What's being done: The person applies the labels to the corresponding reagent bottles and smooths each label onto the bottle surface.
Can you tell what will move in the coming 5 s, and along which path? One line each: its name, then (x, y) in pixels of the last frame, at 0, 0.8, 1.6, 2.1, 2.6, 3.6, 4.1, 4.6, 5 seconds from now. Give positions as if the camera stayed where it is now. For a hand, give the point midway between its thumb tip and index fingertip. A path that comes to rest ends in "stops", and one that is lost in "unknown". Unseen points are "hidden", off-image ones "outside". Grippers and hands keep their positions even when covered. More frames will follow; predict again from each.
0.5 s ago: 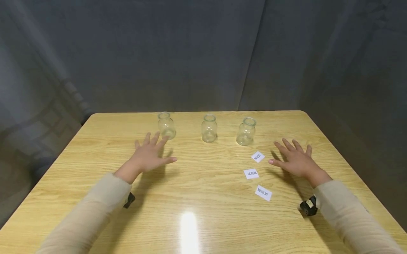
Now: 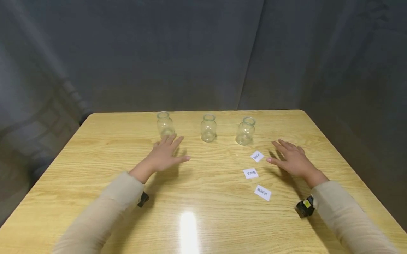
white printed label: (251, 173) (251, 173) (251, 173) (251, 173) (251, 173) (250, 173) (248, 165) (244, 157) (238, 152)
left hand: (188, 146) (213, 147) (232, 156) (241, 168) (245, 171) (248, 171) (246, 164) (242, 156) (236, 151)
right hand: (275, 151) (271, 152) (261, 163) (257, 168) (256, 172) (255, 172) (254, 165) (249, 156) (242, 151)

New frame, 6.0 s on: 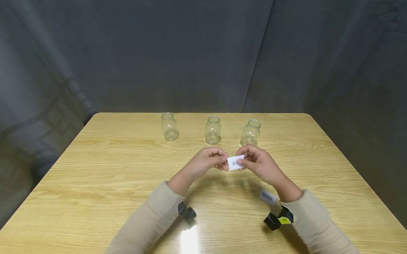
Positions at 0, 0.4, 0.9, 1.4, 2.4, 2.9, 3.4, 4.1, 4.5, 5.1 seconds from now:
white printed label: (236, 162) (233, 164) (229, 162) (228, 161) (228, 163) (227, 166) (225, 167) (227, 168) (226, 172) (230, 170)
blank label backing paper: hidden hidden hidden hidden hidden (224, 168) (222, 168) (222, 170) (220, 172) (221, 176)
left hand: (230, 161) (228, 162) (224, 160) (224, 161) (228, 163) (223, 165) (221, 165) (222, 166) (223, 170) (221, 172)
right hand: (240, 160) (237, 161) (237, 158) (235, 161) (230, 164) (230, 166) (231, 167) (233, 168) (234, 169) (237, 167)

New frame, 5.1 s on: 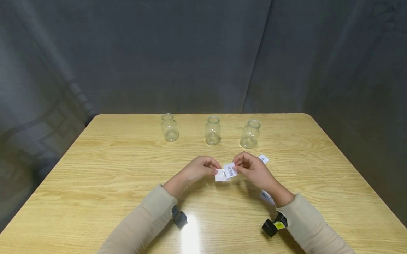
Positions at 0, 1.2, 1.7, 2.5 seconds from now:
white printed label: (230, 170) (231, 173) (233, 170) (240, 157)
blank label backing paper: (221, 176) (216, 191) stops
left hand: (221, 172) (228, 171) (231, 167) (238, 154)
right hand: (236, 167) (233, 168) (235, 166) (247, 158)

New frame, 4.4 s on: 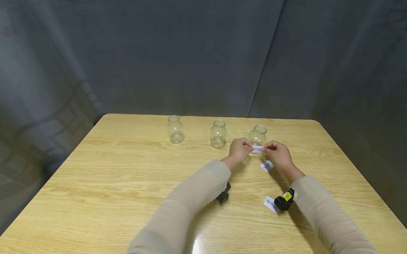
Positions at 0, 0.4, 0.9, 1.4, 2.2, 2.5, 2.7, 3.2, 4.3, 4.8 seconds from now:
left hand: (256, 149) (255, 148) (255, 146) (255, 146) (255, 141) (254, 143) (254, 143) (253, 142) (259, 158) (261, 162)
right hand: (266, 149) (266, 147) (266, 145) (267, 143) (266, 142) (266, 142) (266, 142) (267, 144) (273, 158) (273, 167)

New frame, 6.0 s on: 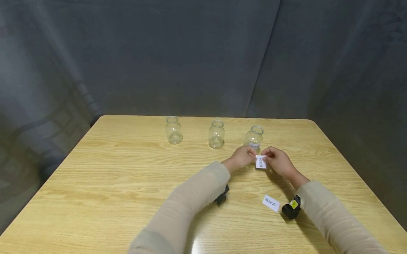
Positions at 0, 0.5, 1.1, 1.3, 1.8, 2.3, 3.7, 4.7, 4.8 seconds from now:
white printed label: (261, 162) (260, 158) (258, 154) (257, 154) (255, 158) (252, 165) (248, 168) (242, 163) (242, 163)
left hand: (260, 159) (258, 156) (256, 152) (254, 153) (251, 159) (248, 162) stops
right hand: (268, 157) (264, 154) (263, 155) (263, 154) (259, 155) (255, 161) (251, 165) (247, 165) (246, 166)

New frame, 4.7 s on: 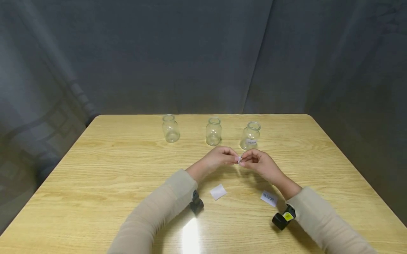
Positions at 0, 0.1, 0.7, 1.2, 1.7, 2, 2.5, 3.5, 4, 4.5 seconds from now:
white printed label: (240, 160) (240, 160) (241, 164) (239, 164) (238, 163) (237, 164) (238, 165) (224, 160) (221, 155) (218, 148)
blank label backing paper: hidden hidden (239, 165) (234, 165) (234, 164) (231, 165) (226, 170) (222, 178) stops
left hand: (241, 160) (242, 160) (240, 163) (234, 162) (234, 162) (232, 162) (227, 167) (221, 160) (219, 154) (216, 148)
right hand: (244, 162) (244, 163) (243, 164) (242, 164) (244, 163) (243, 164) (243, 163) (229, 157) (228, 153) (226, 149)

